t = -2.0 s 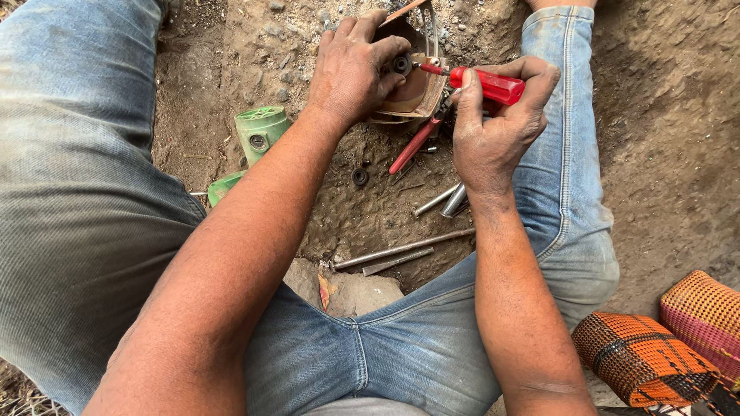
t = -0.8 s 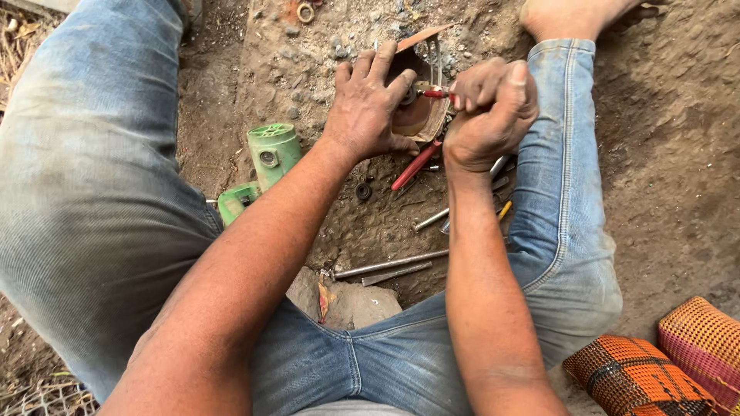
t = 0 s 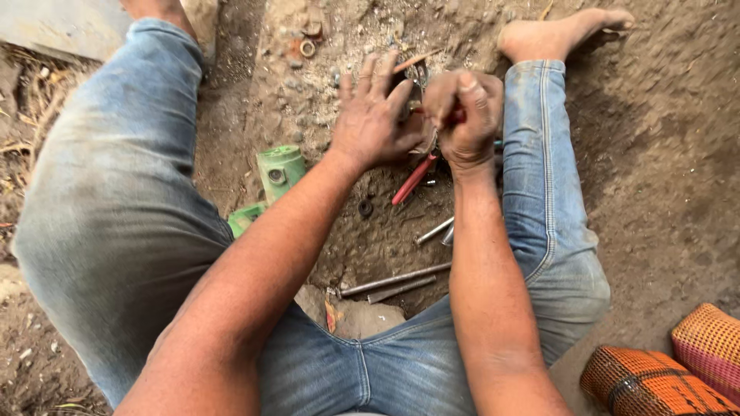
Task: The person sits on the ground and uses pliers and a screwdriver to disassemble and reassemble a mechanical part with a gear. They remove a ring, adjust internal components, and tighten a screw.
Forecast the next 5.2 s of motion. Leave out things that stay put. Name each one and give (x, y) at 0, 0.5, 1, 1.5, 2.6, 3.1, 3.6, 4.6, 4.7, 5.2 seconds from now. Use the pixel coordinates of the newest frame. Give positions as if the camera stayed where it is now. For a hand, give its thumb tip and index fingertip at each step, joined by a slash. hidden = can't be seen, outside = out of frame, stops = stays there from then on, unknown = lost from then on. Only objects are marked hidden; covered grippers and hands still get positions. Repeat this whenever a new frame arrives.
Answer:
metal gear housing with base plate: (414, 102) (408, 133) (407, 137) (412, 119) stops
left hand: (412, 134)/(412, 78) (450, 106)/(452, 85) (423, 114)/(428, 95) (412, 115)/(406, 106) stops
right hand: (463, 80)/(447, 115) (447, 90)/(466, 93) (462, 97)/(467, 84) (452, 103)/(465, 87) (455, 109)/(469, 93) (452, 112)/(471, 93) (458, 110)/(473, 91) (464, 110)/(474, 91) (467, 116)/(474, 96) (469, 111)/(481, 88)

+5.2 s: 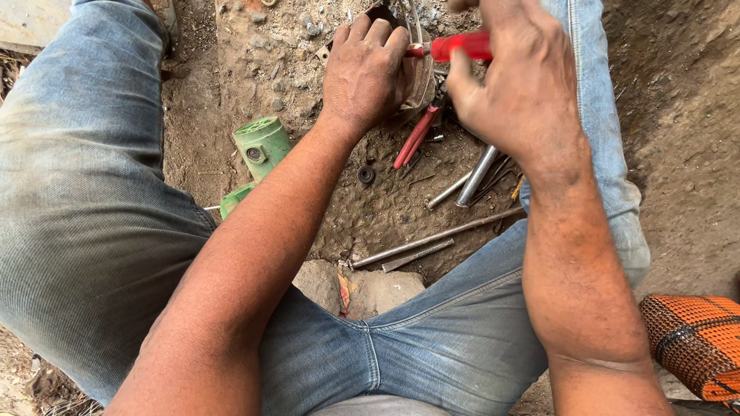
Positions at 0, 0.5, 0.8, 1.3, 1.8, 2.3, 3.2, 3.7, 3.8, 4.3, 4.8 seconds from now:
red-handled screwdriver: (454, 47) (450, 43) (457, 39) (500, 38) (531, 63) (530, 62) (515, 65) (510, 69) (511, 68) (505, 59) (411, 57)
metal gear housing with base plate: (406, 64) (405, 64) (407, 65) (407, 62) (407, 57) (406, 57) (405, 60) (405, 60) (404, 61) (384, 67) (383, 69)
left hand: (406, 56)/(398, 46) (409, 57)/(400, 46) (409, 56)/(399, 47) (409, 54)/(395, 51) (401, 50)/(395, 47) (407, 50)/(397, 45) (403, 57)/(395, 47) (405, 51)/(396, 47) (407, 51)/(396, 47) outside/(371, 2) (352, 51)/(371, 38)
right hand: (463, 40)/(475, 3) (458, 39)/(466, 7) (455, 34)/outside (499, 27)/outside (524, 63)/(541, 58) (517, 61)/(537, 53) (499, 65)/(522, 57) (494, 68)/(516, 59) (492, 67)/(515, 58) (498, 54)/(513, 45) (399, 48)/(415, 38)

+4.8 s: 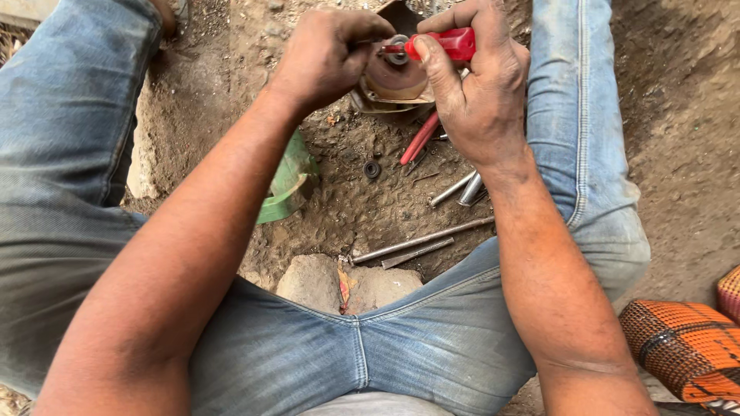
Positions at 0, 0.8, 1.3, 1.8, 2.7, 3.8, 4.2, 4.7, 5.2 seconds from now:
red-handled screwdriver: (435, 46) (426, 38) (382, 55) (380, 51) (378, 46) (421, 32) (418, 37) (424, 44) (416, 43)
metal gear housing with base plate: (395, 64) (395, 77) (394, 80) (383, 69) (397, 52) (396, 44) (396, 48) (383, 52) (380, 47)
left hand: (369, 43)/(388, 31) (400, 56)/(401, 46) (390, 50)/(400, 40) (387, 51)/(392, 36) (377, 73)/(357, 21) (377, 55)/(384, 52) (398, 44)/(396, 48) (361, 28)/(371, 16) (374, 48)/(374, 43)
right hand: (424, 37)/(440, 28) (404, 27)/(441, 20) outside outside/(387, 47) outside/(440, 29) (420, 21)/outside (423, 20)/(439, 15) (427, 37)/(440, 18) (417, 46)/(420, 10)

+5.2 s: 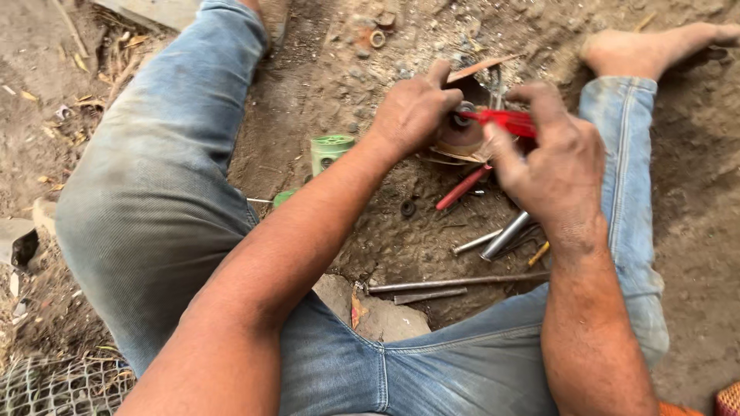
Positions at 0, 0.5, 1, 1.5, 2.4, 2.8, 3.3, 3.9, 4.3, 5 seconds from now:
red-handled screwdriver: (499, 120) (503, 120) (505, 121) (504, 123) (511, 123) (507, 122) (506, 121) (503, 120) (507, 121) (568, 105)
right hand: (499, 123)/(509, 96) (512, 117)/(526, 101) (514, 118)/(524, 100) (516, 119)/(521, 102) (521, 123)/(528, 97) (519, 120)/(524, 98) (520, 121)/(521, 104) (505, 115)/(517, 99) (504, 115)/(521, 100) (594, 102)/(595, 88)

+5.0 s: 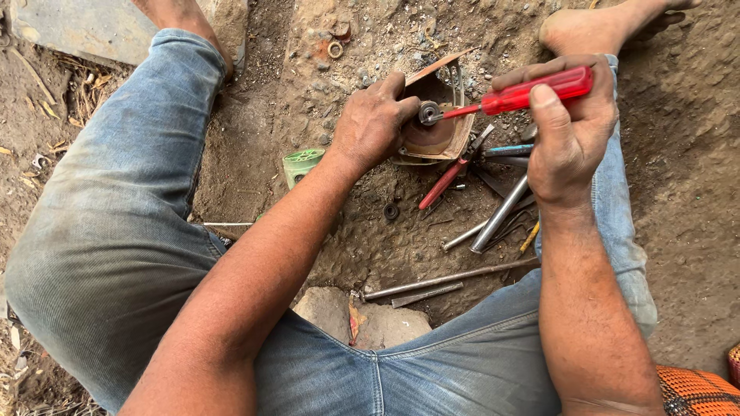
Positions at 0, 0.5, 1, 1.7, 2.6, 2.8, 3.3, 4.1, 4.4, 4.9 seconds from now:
red-handled screwdriver: (515, 97) (509, 117) (461, 116) stops
left hand: (407, 119)/(413, 109) (412, 116)/(406, 108) (412, 121)/(408, 108) (412, 119)/(406, 107) (412, 121)/(407, 106) (413, 122)/(407, 105) (412, 122)/(407, 106) (411, 121)/(407, 107) (408, 120)/(410, 108) (384, 93)/(387, 87)
right hand: (538, 92)/(538, 78) (510, 88)/(511, 91) (450, 122)/(457, 103) (448, 122)/(454, 106) (447, 122)/(455, 107) (447, 122)/(457, 108) (447, 122)/(456, 107) (446, 122)/(456, 106) (447, 122)/(455, 106) (450, 123)/(461, 106)

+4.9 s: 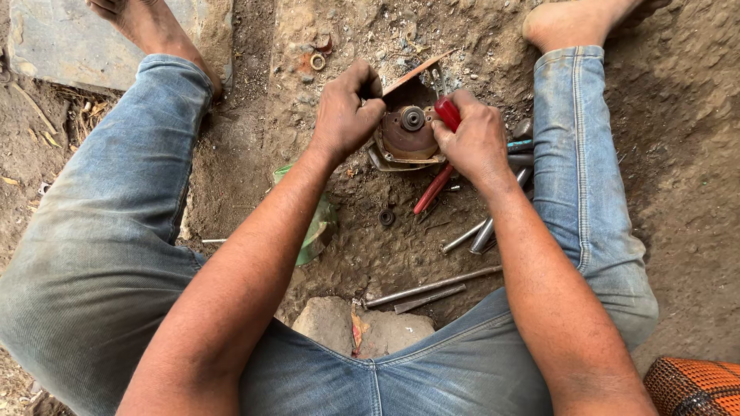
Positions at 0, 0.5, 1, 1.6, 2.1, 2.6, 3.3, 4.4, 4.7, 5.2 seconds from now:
red-handled screwdriver: (447, 114) (553, 87) (731, 414) (608, 387) outside (622, 372) (582, 331) (539, 132) (538, 136) (521, 136)
metal gear housing with base plate: (410, 120) (410, 120) (410, 120) (410, 120) (410, 120) (410, 120) (416, 114) (411, 101) (421, 57) (441, 102)
rusty crescent-shaped cover plate: (410, 140) (471, 89) (674, 348) hidden hidden (560, 393) hidden hidden hidden hidden
left hand: (367, 102)/(369, 96) (378, 82)/(377, 83) (395, 123)/(398, 118) (469, 226)/(502, 212) outside (550, 352)/(613, 339) (369, 109)/(383, 100) (407, 102)/(409, 83) (412, 73)/(424, 25) (451, 94)/(454, 35)
right hand: (436, 125)/(446, 108) (514, 79)/(524, 69) (718, 370)/(722, 376) (598, 366)/(603, 364) outside/(655, 385) (626, 355)/(627, 332) (594, 301)/(595, 301) (524, 137)/(521, 128) (521, 135)/(514, 128) (511, 132)/(505, 133)

